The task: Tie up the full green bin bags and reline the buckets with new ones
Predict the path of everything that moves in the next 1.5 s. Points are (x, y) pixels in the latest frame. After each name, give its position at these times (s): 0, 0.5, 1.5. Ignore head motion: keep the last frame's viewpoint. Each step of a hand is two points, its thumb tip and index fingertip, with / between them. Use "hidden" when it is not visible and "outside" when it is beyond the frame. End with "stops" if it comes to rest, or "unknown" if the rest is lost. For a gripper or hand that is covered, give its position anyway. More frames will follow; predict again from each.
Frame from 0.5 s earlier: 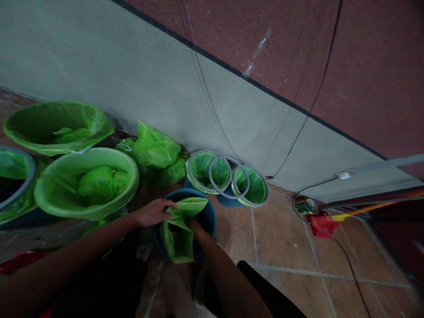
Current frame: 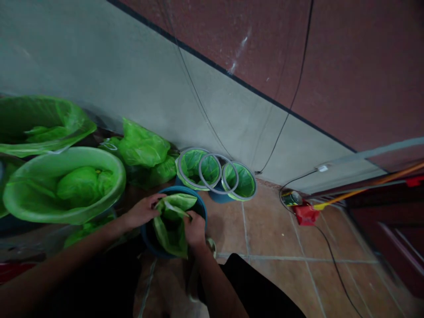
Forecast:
green bin bag: (173, 223) (178, 222) (177, 211)
left hand: (159, 211)/(165, 196) (140, 220)/(139, 207) (171, 182)/(166, 184)
right hand: (188, 218)/(183, 217) (211, 231)/(226, 220) (199, 191)/(196, 192)

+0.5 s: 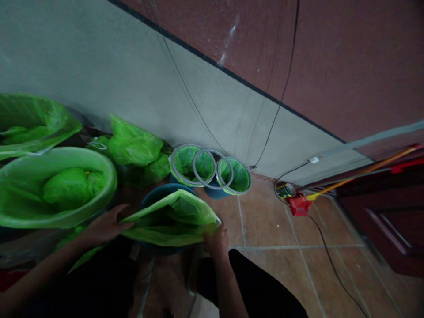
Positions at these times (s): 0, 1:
green bin bag: (174, 220) (172, 209)
left hand: (134, 219)/(133, 206) (164, 180)/(160, 182)
right hand: (207, 227)/(222, 215) (194, 188)/(191, 189)

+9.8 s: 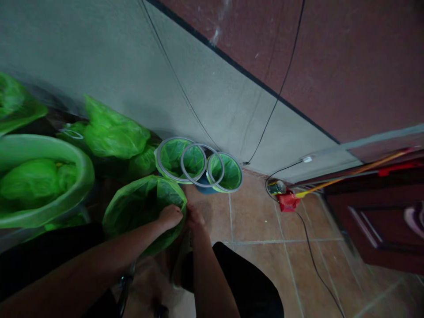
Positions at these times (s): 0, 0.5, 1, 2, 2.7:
left hand: (179, 215)/(181, 222) (173, 214)/(174, 219) (173, 196)/(174, 203) (128, 189)/(132, 189) (142, 185)/(148, 184)

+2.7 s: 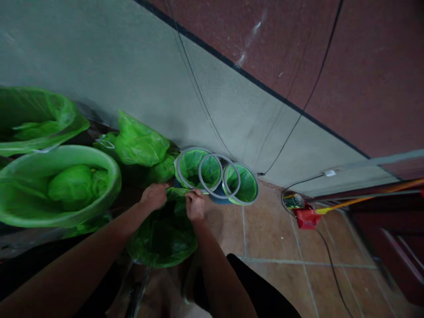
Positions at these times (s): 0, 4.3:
grey plastic bin ring: (219, 176) (173, 225)
left hand: (164, 193)/(168, 192) (157, 198)/(159, 198)
right hand: (188, 197)/(183, 197) (200, 248)/(197, 249)

